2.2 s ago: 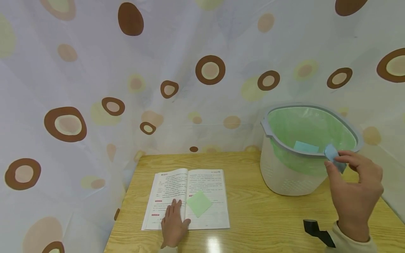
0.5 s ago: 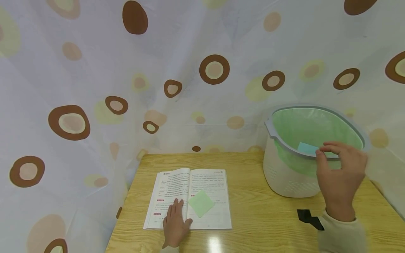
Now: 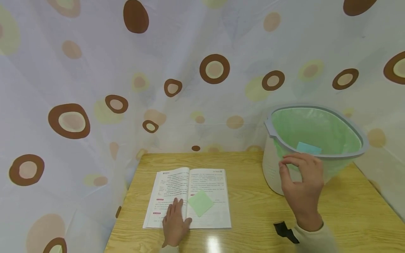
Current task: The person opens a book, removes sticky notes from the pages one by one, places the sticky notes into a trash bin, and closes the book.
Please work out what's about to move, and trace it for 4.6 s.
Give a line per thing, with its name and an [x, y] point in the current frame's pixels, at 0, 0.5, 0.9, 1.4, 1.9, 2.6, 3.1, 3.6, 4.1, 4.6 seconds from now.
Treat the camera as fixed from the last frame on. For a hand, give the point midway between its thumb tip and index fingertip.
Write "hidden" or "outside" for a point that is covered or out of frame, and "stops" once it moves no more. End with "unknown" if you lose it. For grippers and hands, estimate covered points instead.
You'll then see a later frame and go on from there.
green sticky note: [201, 203] [201, 203] [201, 203] [201, 203] [198, 201] [199, 200] [200, 201] [205, 203] [217, 195] [254, 162]
right hand: [283, 159] [224, 188] [207, 199] [201, 200] [205, 203] [209, 199] [209, 200] [211, 198] [219, 191] [258, 161]

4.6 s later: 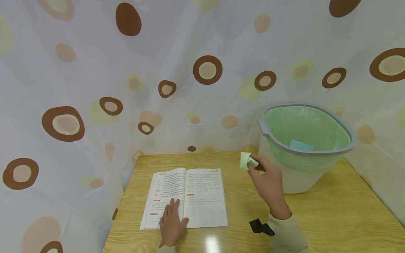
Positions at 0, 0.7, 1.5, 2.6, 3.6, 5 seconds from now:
pink-covered book: [185, 199] [185, 199] [185, 199] [185, 199] [185, 198] [198, 196]
green sticky note: [247, 161] [352, 137] [332, 138] hidden hidden hidden
left hand: [189, 205] [189, 205] [189, 205] [189, 205] [174, 202] [192, 187]
right hand: [252, 160] [350, 134] [334, 137] [332, 140] [327, 158] [207, 191]

